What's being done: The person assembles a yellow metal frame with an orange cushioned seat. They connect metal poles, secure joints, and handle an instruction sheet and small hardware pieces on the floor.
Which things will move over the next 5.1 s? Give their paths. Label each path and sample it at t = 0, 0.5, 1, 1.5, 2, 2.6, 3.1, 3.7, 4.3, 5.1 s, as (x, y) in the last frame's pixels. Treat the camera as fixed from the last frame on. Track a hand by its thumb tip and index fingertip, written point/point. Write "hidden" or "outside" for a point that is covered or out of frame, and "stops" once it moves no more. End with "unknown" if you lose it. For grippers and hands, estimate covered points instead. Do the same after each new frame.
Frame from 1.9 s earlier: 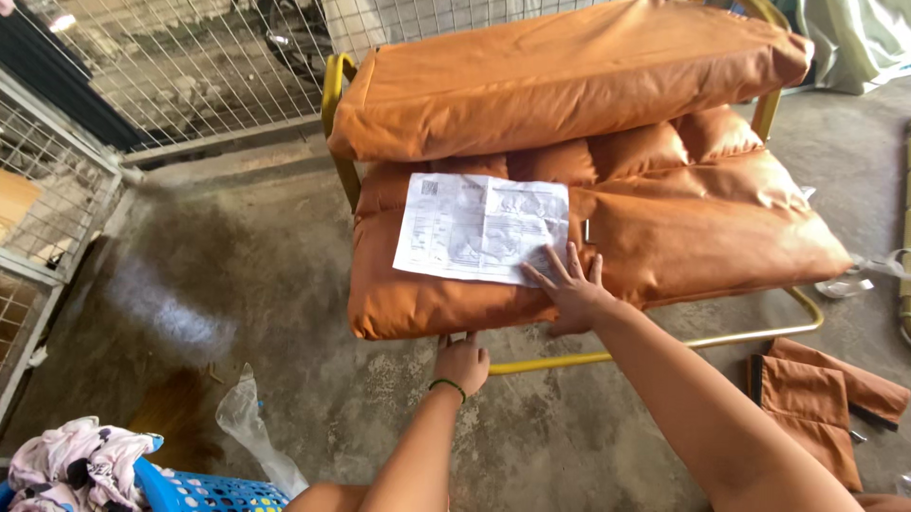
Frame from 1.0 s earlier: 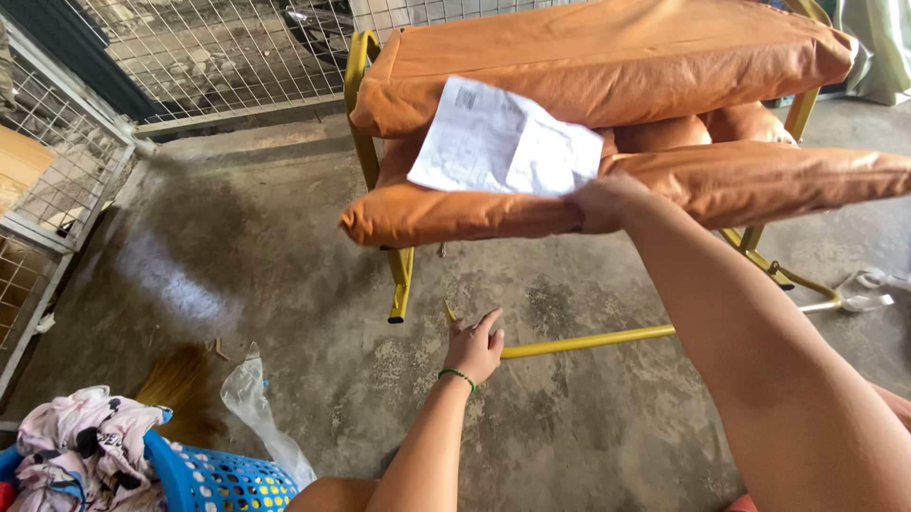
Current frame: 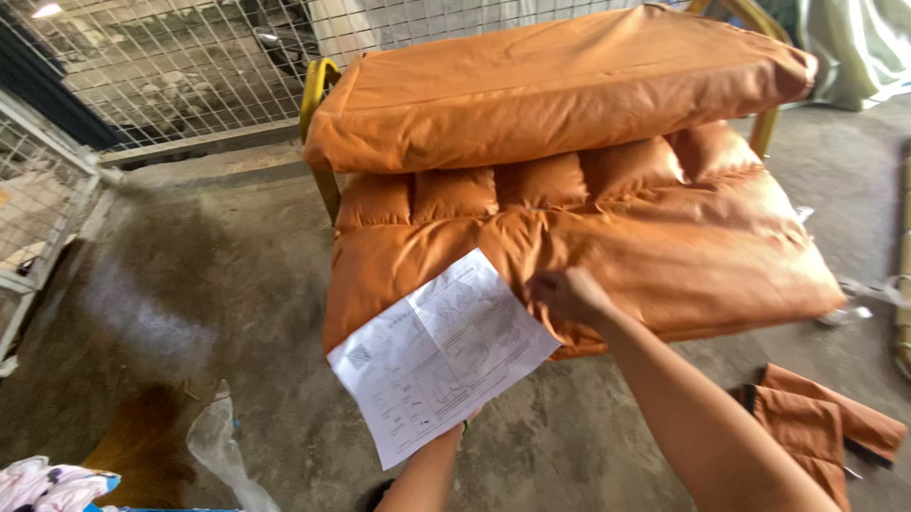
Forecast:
white instruction sheet: (441, 356) (441, 356) (441, 356) (427, 339) (598, 247) (553, 335) (553, 424) (578, 427) (571, 461) (571, 461)
yellow U-shaped metal bar: (539, 396) (484, 430) (491, 435) (497, 438) (591, 246) (597, 244) (599, 289) (623, 309) (677, 385) (648, 349)
orange cushioned chair section: (584, 263) (584, 263) (584, 263) (587, 253) (552, 201) (565, 185) (581, 216) stops
left hand: (476, 350)/(473, 339) (464, 342)/(460, 330) (481, 348)/(477, 335) (483, 345)/(477, 329) (458, 222)/(458, 246) (454, 207)/(454, 218) (465, 297)/(457, 311) (477, 317)/(467, 337) (471, 381)/(482, 381) (477, 388)/(477, 358)
right hand: (534, 292)/(532, 286) (546, 227)/(549, 223) (527, 295)/(521, 299) (496, 423)/(491, 409) (634, 332)/(643, 329) (611, 381)/(611, 384) (611, 391)/(616, 392) (607, 420)/(612, 412) (762, 365)/(750, 362) (708, 333)/(718, 335)

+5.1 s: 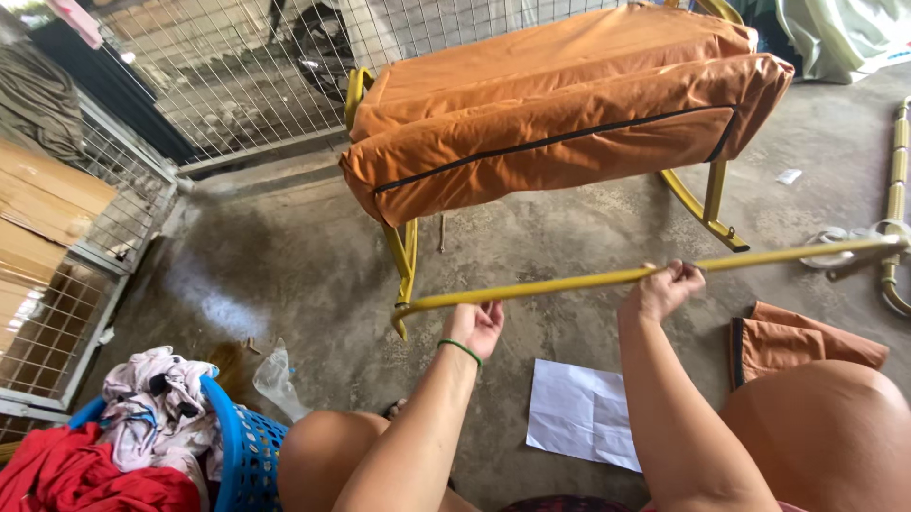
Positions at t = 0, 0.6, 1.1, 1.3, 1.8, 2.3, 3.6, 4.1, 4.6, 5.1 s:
yellow U-shaped metal bar: (626, 277) (629, 265) (585, 299) (575, 314) (569, 305) (562, 299) (577, 310) (574, 307) (576, 298) (582, 301)
left hand: (488, 318)/(487, 295) (481, 274)/(491, 281) (439, 307)/(449, 306) (439, 312)/(451, 312) (438, 315)/(446, 316) (448, 306)/(456, 306) (441, 320)/(447, 325) (440, 322)/(443, 326) (439, 310)/(436, 315) (441, 318)/(444, 322)
right hand: (676, 263)/(684, 264) (675, 249)/(678, 251) (690, 277)/(685, 279) (682, 300)/(679, 300) (664, 290)/(662, 291) (659, 287)/(658, 287) (650, 297)/(653, 298) (648, 293)/(650, 293) (650, 287)/(653, 287) (643, 286)/(645, 288)

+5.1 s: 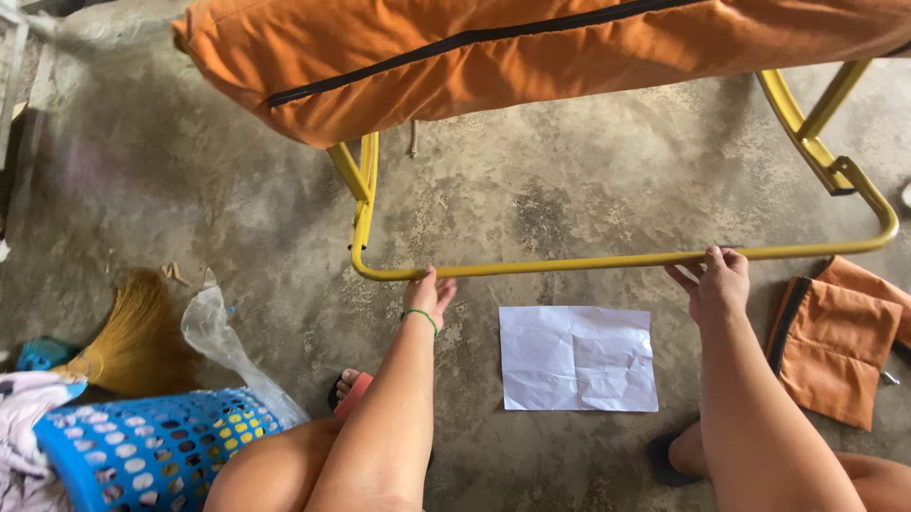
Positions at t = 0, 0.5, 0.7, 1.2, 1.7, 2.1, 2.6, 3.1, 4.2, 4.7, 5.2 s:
yellow U-shaped metal bar: (619, 262) (595, 258) (592, 255) (599, 269) (598, 268) (604, 264) (603, 263) (604, 267) (626, 299) (633, 297) (604, 308)
small silver bolt: hidden hidden hidden hidden hidden hidden hidden hidden (752, 308) (693, 295) (625, 281)
left hand: (429, 268)/(433, 271) (422, 264)/(391, 273) (418, 255)/(388, 260) (428, 276)/(415, 272) (420, 275)/(415, 270) (419, 271)/(410, 267) (417, 271)/(408, 266) (420, 273)/(413, 270) (455, 271)/(447, 267) (496, 271)/(495, 274) (589, 278)/(594, 278)
right hand: (710, 248)/(712, 250) (708, 246)/(709, 247) (711, 247)/(712, 249) (705, 256)/(703, 256) (705, 257)/(703, 256) (708, 254)/(707, 256) (703, 256)/(702, 258) (705, 258)/(707, 260) (736, 304)/(740, 305) (699, 303)/(697, 306) (631, 295)/(627, 299)

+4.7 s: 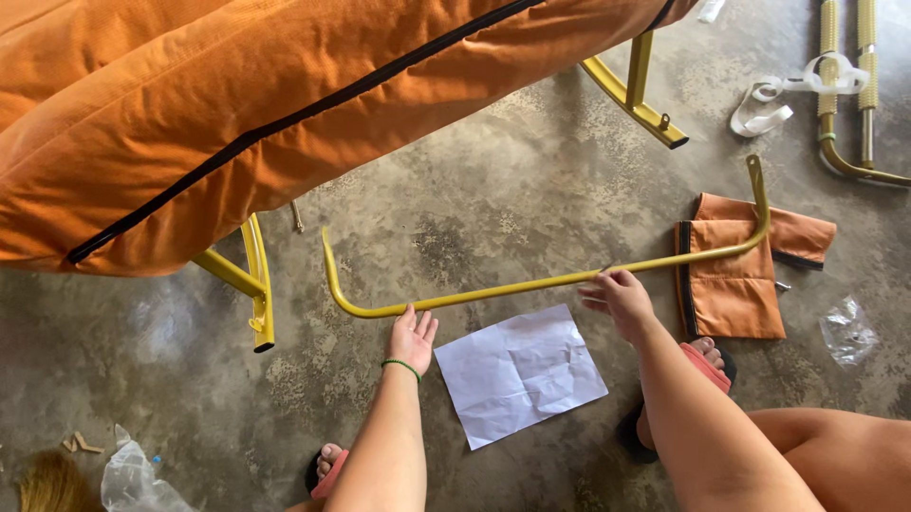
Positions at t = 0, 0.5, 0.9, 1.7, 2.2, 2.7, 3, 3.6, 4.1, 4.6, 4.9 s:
yellow footrest frame with massage rollers: (847, 64) (847, 64) (847, 64) (847, 64) (847, 64) (866, 90) (904, 69) outside (735, 277) (676, 311) (641, 267)
small silver bolt: (588, 274) (520, 284) (574, 273) (668, 254) (665, 273) hidden hidden hidden hidden hidden hidden
left hand: (407, 305)/(411, 305) (488, 290)/(495, 286) (528, 303)/(529, 299) (675, 250)/(677, 248) (670, 259)/(672, 257) (667, 266)/(671, 269) (650, 275)/(660, 279) (694, 278)/(685, 328) (481, 296)/(487, 304) (384, 363)/(393, 370) (273, 423)/(279, 410)
right hand: (601, 275)/(600, 278) (529, 296)/(527, 301) (532, 334)/(526, 328) (764, 246)/(765, 245) (791, 198)/(832, 163) (781, 226)/(800, 218) (807, 220)/(828, 206) (735, 251)/(727, 253) (655, 283)/(602, 296) (646, 268)/(634, 268) (671, 253)/(644, 253)

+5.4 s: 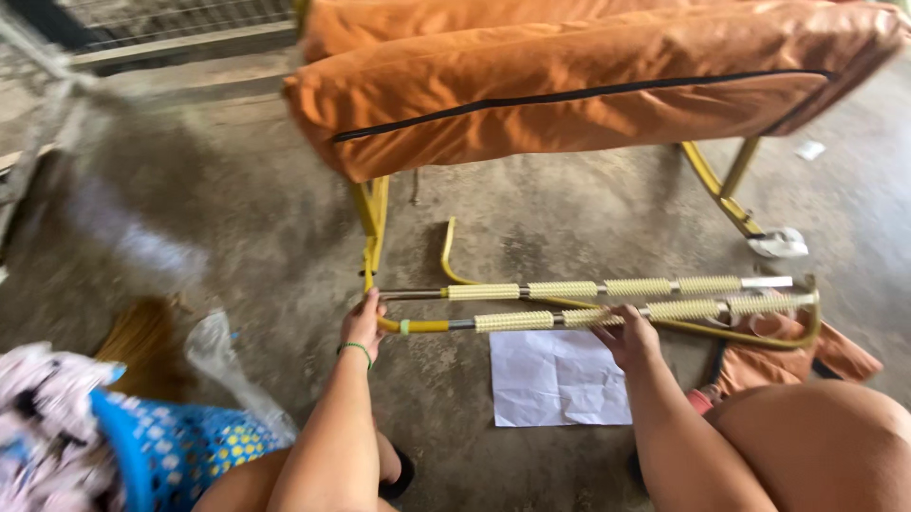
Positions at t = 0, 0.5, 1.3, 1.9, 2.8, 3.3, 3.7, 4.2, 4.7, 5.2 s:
yellow footrest frame with massage rollers: (598, 302) (601, 265) (581, 270) (575, 270) (579, 270) (581, 272) (580, 275) (582, 284) (574, 298) (583, 306)
left hand: (376, 292)/(383, 302) (378, 288)/(388, 299) (377, 288)/(382, 298) (376, 290)/(378, 300) (371, 290)/(376, 301) (370, 289)/(373, 301) (372, 289)/(376, 300) (371, 294)/(375, 302) (373, 300)/(379, 309) (387, 313)/(386, 316)
right hand: (618, 308)/(617, 307) (613, 288)/(611, 288) (589, 300)/(586, 301) (576, 304)/(573, 305) (572, 304)/(572, 304) (573, 302)/(570, 303) (571, 306)/(568, 307) (569, 314)/(565, 315) (564, 344)/(567, 335) (608, 383)/(610, 368)

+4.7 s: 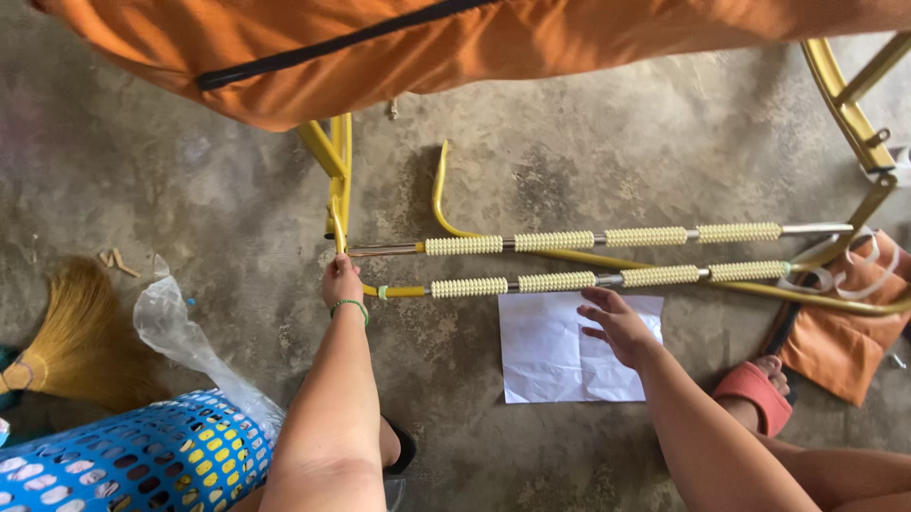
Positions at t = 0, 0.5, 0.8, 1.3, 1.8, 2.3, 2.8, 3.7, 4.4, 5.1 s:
orange fabric covers with black edging: (850, 320) (850, 320) (850, 320) (850, 320) (850, 320) (833, 331) outside (694, 313) (714, 328) (665, 330)
left hand: (342, 255)/(351, 263) (362, 266)/(363, 267) (438, 252)/(442, 247) (656, 316)/(678, 298) (610, 354)/(628, 335) (677, 378)/(694, 365) (712, 375)/(729, 372) (766, 355)/(740, 343) (738, 391)/(756, 374) (672, 321)/(662, 294)
right hand: (585, 309)/(586, 293) (630, 343)/(633, 324) (614, 350)/(612, 330) (649, 380)/(651, 352) (700, 397)/(702, 378) (792, 412)/(801, 382) outside (819, 369)/(788, 343) outside/(903, 393) (888, 443)/(863, 391)

